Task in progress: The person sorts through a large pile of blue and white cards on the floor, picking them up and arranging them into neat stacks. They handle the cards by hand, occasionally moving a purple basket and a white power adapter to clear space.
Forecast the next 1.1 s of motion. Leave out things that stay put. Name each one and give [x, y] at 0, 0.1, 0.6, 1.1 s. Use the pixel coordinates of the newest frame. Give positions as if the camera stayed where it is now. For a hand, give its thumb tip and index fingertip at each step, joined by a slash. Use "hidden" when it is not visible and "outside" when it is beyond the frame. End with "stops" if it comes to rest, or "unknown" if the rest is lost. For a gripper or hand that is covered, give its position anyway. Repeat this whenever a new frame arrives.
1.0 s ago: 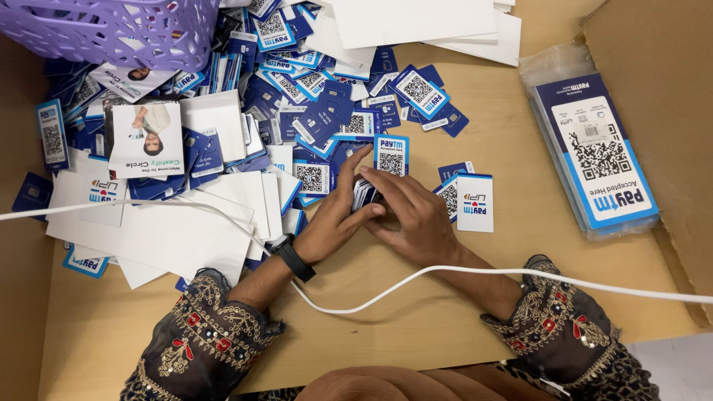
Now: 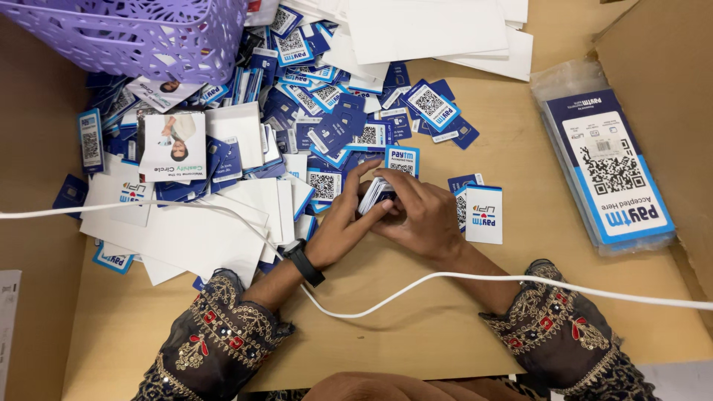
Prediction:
stack of blue and white cards: [377, 196] [378, 193] [349, 172] [307, 49]
left hand: [387, 204]/[378, 160] [384, 203]/[377, 162] [354, 177]/[344, 149] [316, 71]/[298, 32]
right hand: [369, 216]/[379, 173] [370, 213]/[380, 170] [368, 216]/[394, 160] [396, 187]/[400, 165]

